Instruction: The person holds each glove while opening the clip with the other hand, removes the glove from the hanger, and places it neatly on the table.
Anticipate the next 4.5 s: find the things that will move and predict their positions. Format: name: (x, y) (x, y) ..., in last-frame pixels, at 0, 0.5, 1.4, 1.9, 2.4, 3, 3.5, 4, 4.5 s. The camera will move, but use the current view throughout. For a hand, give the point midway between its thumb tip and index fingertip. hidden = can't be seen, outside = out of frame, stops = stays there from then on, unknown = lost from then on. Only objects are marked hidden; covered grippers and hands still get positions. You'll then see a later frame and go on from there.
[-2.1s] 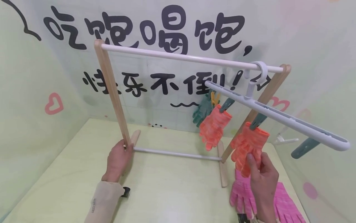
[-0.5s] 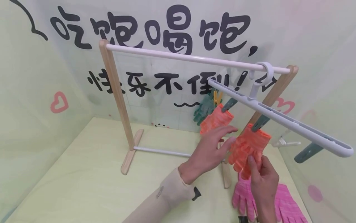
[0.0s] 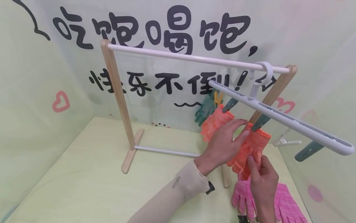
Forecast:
orange knit glove: (250, 149) (249, 152) (249, 153) (248, 158) (244, 158) (239, 158) (235, 159) (232, 160) (228, 160)
left hand: (244, 127) (254, 123) (255, 123) (254, 121) (244, 121) (184, 130) (146, 135) (129, 135) (125, 136)
right hand: (244, 154) (243, 155) (245, 155) (246, 157) (244, 161) (239, 161) (235, 162) (230, 162) (226, 163)

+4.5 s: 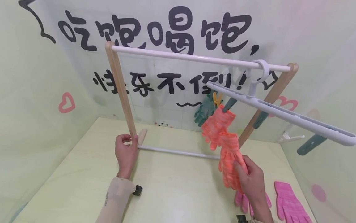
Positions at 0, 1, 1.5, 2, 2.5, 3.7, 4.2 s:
orange knit glove: (230, 159) (224, 166) (224, 173) (218, 180) (216, 185) (212, 192) (212, 191)
right hand: (228, 161) (222, 168) (221, 174) (214, 177) (212, 179) (213, 187) (218, 185)

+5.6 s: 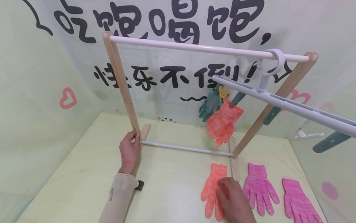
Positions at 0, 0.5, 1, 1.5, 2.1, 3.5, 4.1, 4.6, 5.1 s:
left hand: (135, 133) (135, 133) (134, 133) (134, 133) (134, 133) (135, 133) (134, 133) (131, 125) (170, 127)
right hand: (211, 185) (216, 177) (217, 176) (221, 172) (232, 160) (236, 142) stops

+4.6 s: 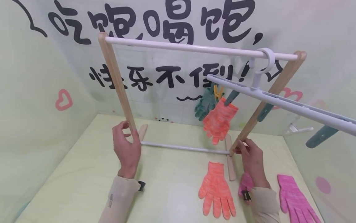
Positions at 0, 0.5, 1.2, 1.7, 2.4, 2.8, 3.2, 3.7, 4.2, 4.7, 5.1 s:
orange knit glove: (219, 120) (219, 120) (219, 120) (224, 123) (227, 128) (226, 128) (226, 129) (225, 132) (224, 134) (212, 146) (193, 167)
white clip hanger: (255, 92) (255, 92) (255, 92) (255, 92) (255, 92) (255, 92) (255, 92) (260, 94) stops
left hand: (128, 126) (166, 126) (202, 115) (210, 115) (216, 118) (219, 119) (220, 120) (221, 122) (220, 123) (208, 133) (189, 151)
right hand: (232, 140) (231, 140) (231, 139) (231, 140) (233, 140) (232, 140) (245, 136) (230, 101) stops

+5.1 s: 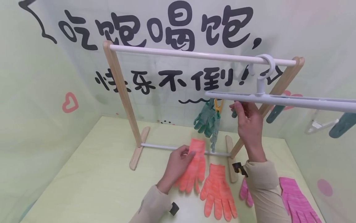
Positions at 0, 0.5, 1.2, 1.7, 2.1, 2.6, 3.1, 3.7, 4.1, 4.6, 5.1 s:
orange knit glove: (194, 165) (188, 181) (182, 183) (185, 195) stops
left hand: (191, 152) (181, 169) (176, 171) (176, 168) (176, 168) (177, 161) (196, 138) (214, 126) (215, 124) (211, 126) (211, 128)
right hand: (230, 101) (231, 101) (231, 102) (231, 102) (232, 102) (232, 103) (231, 102) (232, 102) (231, 103) (231, 103) (220, 108)

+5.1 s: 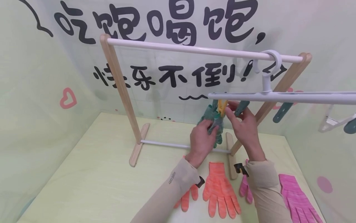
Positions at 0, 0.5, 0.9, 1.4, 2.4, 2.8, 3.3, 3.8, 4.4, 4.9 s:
green knit glove: (217, 128) (217, 130) (215, 131) (198, 138) (159, 160) (151, 168) (153, 168) stops
left hand: (212, 125) (212, 126) (210, 128) (192, 135) (157, 148) (147, 156) (145, 154) (150, 157) (157, 165) (158, 165)

